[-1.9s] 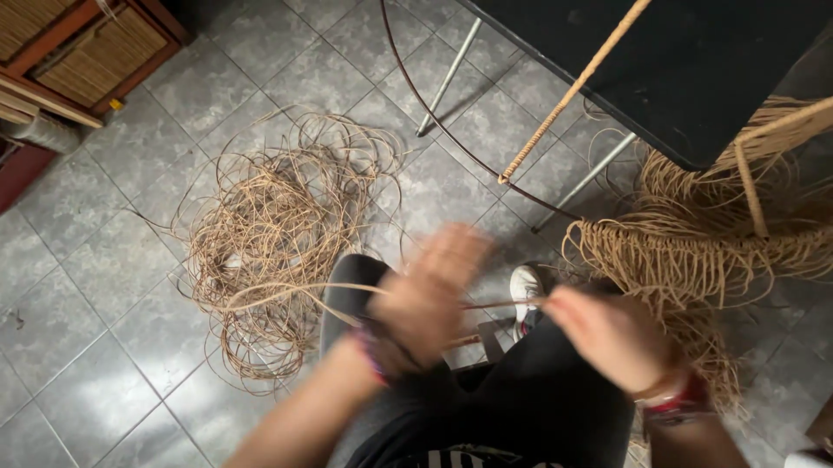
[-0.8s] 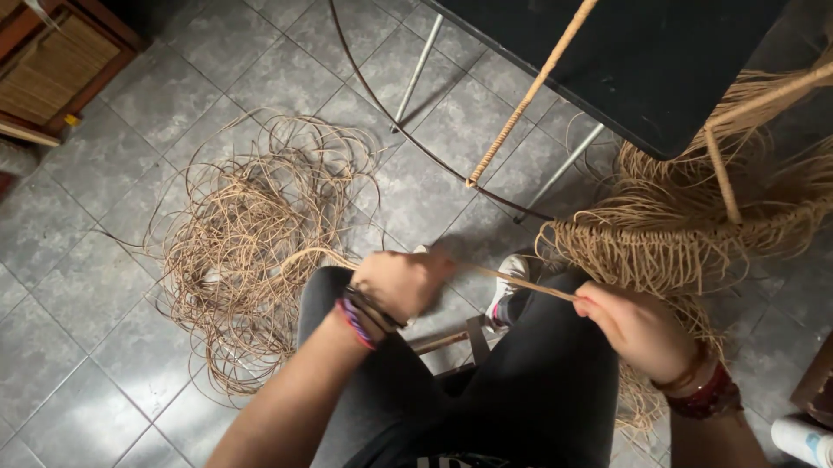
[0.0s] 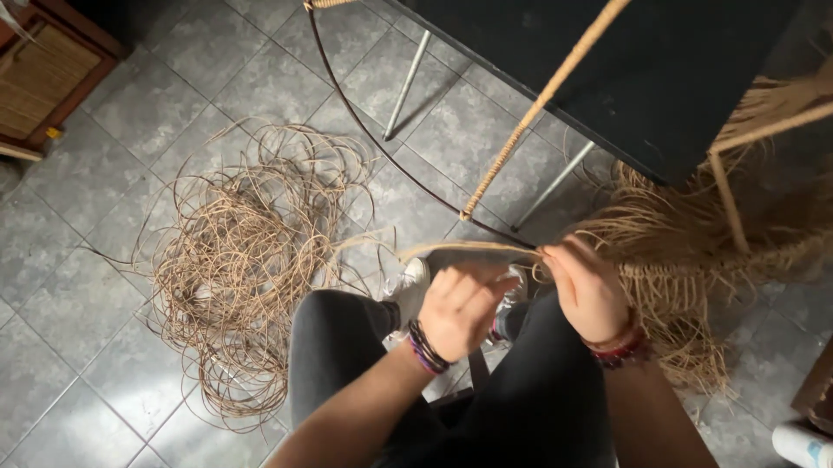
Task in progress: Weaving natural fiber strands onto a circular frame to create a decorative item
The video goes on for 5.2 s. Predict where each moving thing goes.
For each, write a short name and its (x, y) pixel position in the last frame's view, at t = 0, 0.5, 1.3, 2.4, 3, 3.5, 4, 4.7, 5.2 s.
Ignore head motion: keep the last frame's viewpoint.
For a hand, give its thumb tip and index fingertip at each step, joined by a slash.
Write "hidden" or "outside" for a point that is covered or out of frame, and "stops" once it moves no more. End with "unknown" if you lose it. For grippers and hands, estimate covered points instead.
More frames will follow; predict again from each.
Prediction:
tan fiber strand: (436, 247) (453, 170) (503, 219) (484, 317) (528, 270) (521, 302) (526, 317) (564, 260) (547, 244)
left hand: (508, 298)/(517, 283) (497, 268)/(503, 230) (534, 259)/(528, 253) (507, 327)/(508, 319) (527, 342)/(533, 333) (519, 337)/(501, 327) (493, 323)/(493, 309) (544, 265)/(528, 257) (530, 199)/(515, 207)
right hand: (545, 258)/(539, 250) (531, 236)/(531, 222) (523, 290)/(532, 281) (527, 278)/(527, 280) (522, 275)/(518, 278) (528, 270)/(517, 276) (546, 272)/(538, 276) (540, 290)/(539, 277) (529, 308)/(518, 311)

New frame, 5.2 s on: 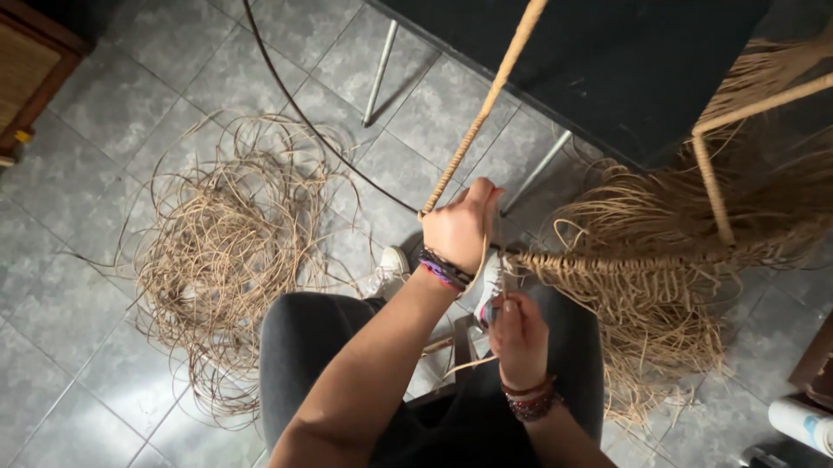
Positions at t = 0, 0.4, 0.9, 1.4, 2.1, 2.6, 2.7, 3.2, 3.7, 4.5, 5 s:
tan fiber strand: (484, 260) (490, 278) (484, 291) (492, 277) (509, 263) (511, 265) (479, 263) stops
circular metal frame with fiber fringe: (515, 256) (515, 256) (517, 248) (520, 254) (521, 246) (510, 224) stops
left hand: (499, 192)/(484, 200) (467, 283)/(472, 278) (483, 290)/(494, 308) (477, 304)/(503, 297) (516, 284)/(509, 275) (531, 292)/(536, 281) (510, 315)/(519, 284) (310, 255)/(314, 247) (359, 247)/(355, 239) (267, 308)/(286, 300) (308, 306)/(317, 302)
right hand: (508, 303)/(496, 307) (496, 311)/(483, 309) (494, 257)/(496, 235) (510, 255)/(513, 248) (506, 249)/(513, 244) (507, 326)/(506, 315) (467, 330)/(462, 318) (331, 257)/(320, 247) (352, 231)/(346, 219) (276, 277)/(262, 283) (274, 328)/(278, 290)

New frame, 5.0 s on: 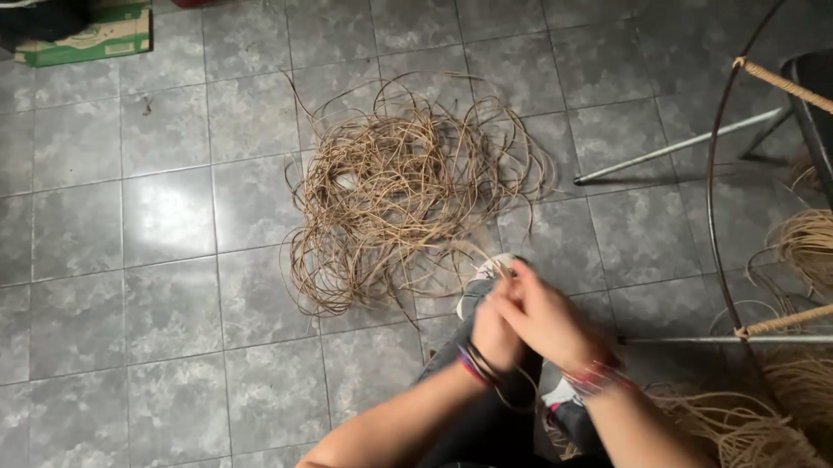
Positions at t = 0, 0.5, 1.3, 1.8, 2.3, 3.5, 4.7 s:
tan fiber strand: (479, 254) (445, 229) (460, 219) (457, 243) (447, 253) (599, 413) (668, 410)
left hand: (521, 302)/(525, 304) (391, 228)/(398, 231) (408, 228)/(424, 241) (400, 222)/(418, 224) (380, 218)/(396, 222) (601, 308)/(610, 335) (709, 388)/(708, 413)
right hand: (499, 299)/(508, 269) (587, 333)/(577, 356) (594, 326)/(569, 334) (610, 327)/(588, 331) (587, 311)/(564, 314) (644, 407)/(617, 405) (662, 465)/(637, 456)

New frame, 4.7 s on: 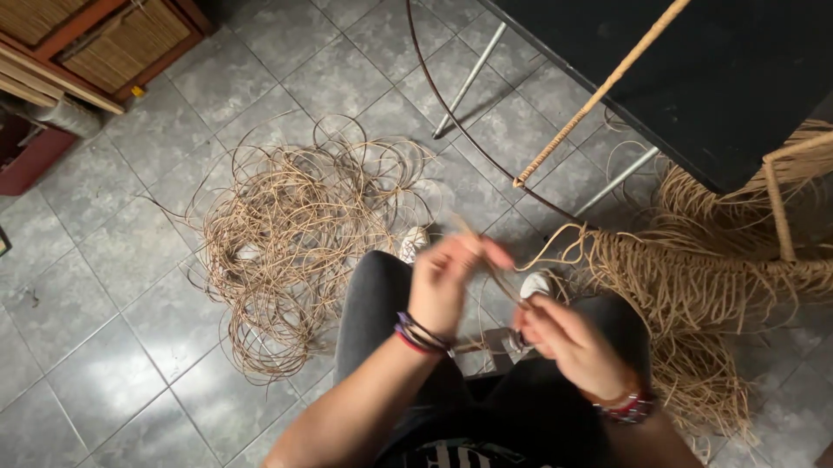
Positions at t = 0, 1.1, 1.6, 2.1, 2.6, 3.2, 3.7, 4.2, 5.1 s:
tan fiber strand: (495, 276) (406, 296) (399, 296) (485, 307) (510, 285) (499, 254) (481, 133) (486, 141) (488, 150)
left hand: (477, 242)/(500, 260) (523, 348)/(524, 266) (492, 321)/(490, 255) (485, 311)/(487, 259) (459, 274)/(445, 273) (476, 275)/(476, 236) (533, 267)/(538, 247) (538, 260)/(533, 261) (553, 257)/(545, 247)
right hand: (533, 321)/(518, 326) (548, 329)/(541, 322) (552, 323)/(552, 319) (557, 320)/(556, 315) (606, 326)/(605, 342) (594, 288)/(590, 282) (592, 221)/(591, 211) (553, 261)/(573, 230) (558, 257)/(561, 252)

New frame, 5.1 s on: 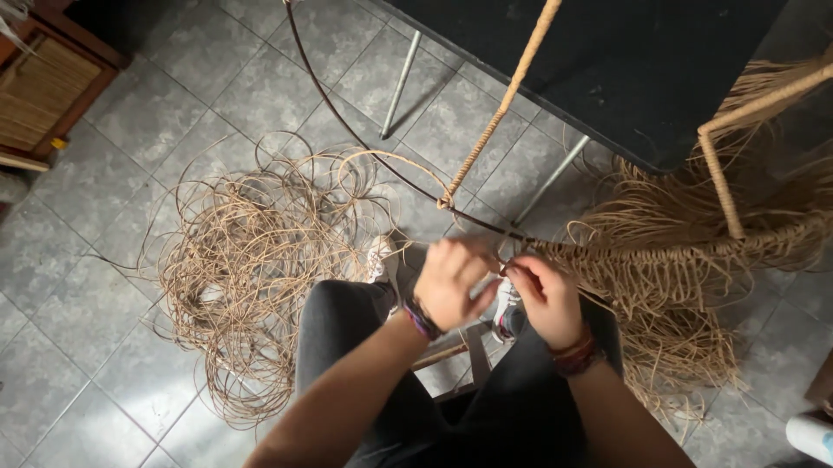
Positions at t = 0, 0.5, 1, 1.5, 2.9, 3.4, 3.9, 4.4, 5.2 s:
tan fiber strand: (416, 166) (459, 192) (491, 275) (441, 290) (489, 268) (501, 261) (445, 241) (504, 264) (503, 251)
left hand: (501, 274)/(492, 263) (492, 312)/(491, 303) (524, 347)/(528, 354) (499, 387)/(487, 393) (498, 294)/(499, 263) (518, 205)/(507, 207) (479, 149)/(488, 192) (478, 242)/(501, 258) (457, 290)/(501, 279)
right hand: (510, 268)/(513, 262) (508, 262)/(511, 262) (511, 262)/(512, 263) (516, 275)/(516, 267) (510, 280)/(511, 272) (505, 294)/(510, 287) (506, 306)/(502, 319) (488, 322)/(486, 339) (522, 256)/(520, 234)

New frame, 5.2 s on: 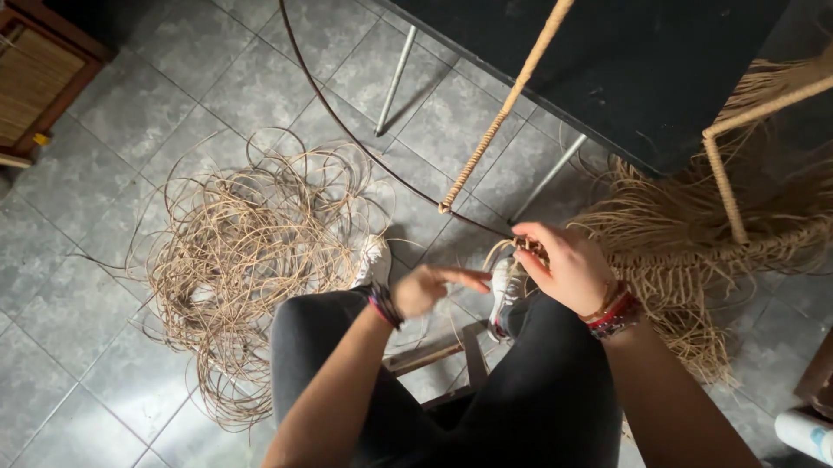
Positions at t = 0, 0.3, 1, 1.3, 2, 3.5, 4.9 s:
tan fiber strand: (497, 251) (512, 256) (504, 296) (518, 273) (524, 287) hidden hidden
tan fiber strand: hidden hidden hidden hidden hidden (292, 259) (311, 332)
circular metal frame with fiber fringe: (526, 243) (522, 244) (526, 242) (527, 241) (531, 243) hidden (508, 252)
left hand: (450, 290)/(495, 279) (516, 244)/(521, 244) (508, 246)/(517, 262) (508, 252)/(501, 230) (560, 343)/(563, 338) (323, 286)/(325, 281) (265, 320)/(266, 316)
right hand: (516, 255)/(514, 233) (520, 255)/(518, 238) (516, 243)/(517, 233) (514, 244)/(519, 233) (525, 242)/(528, 232) (288, 254)/(282, 263) (348, 284)/(347, 296)

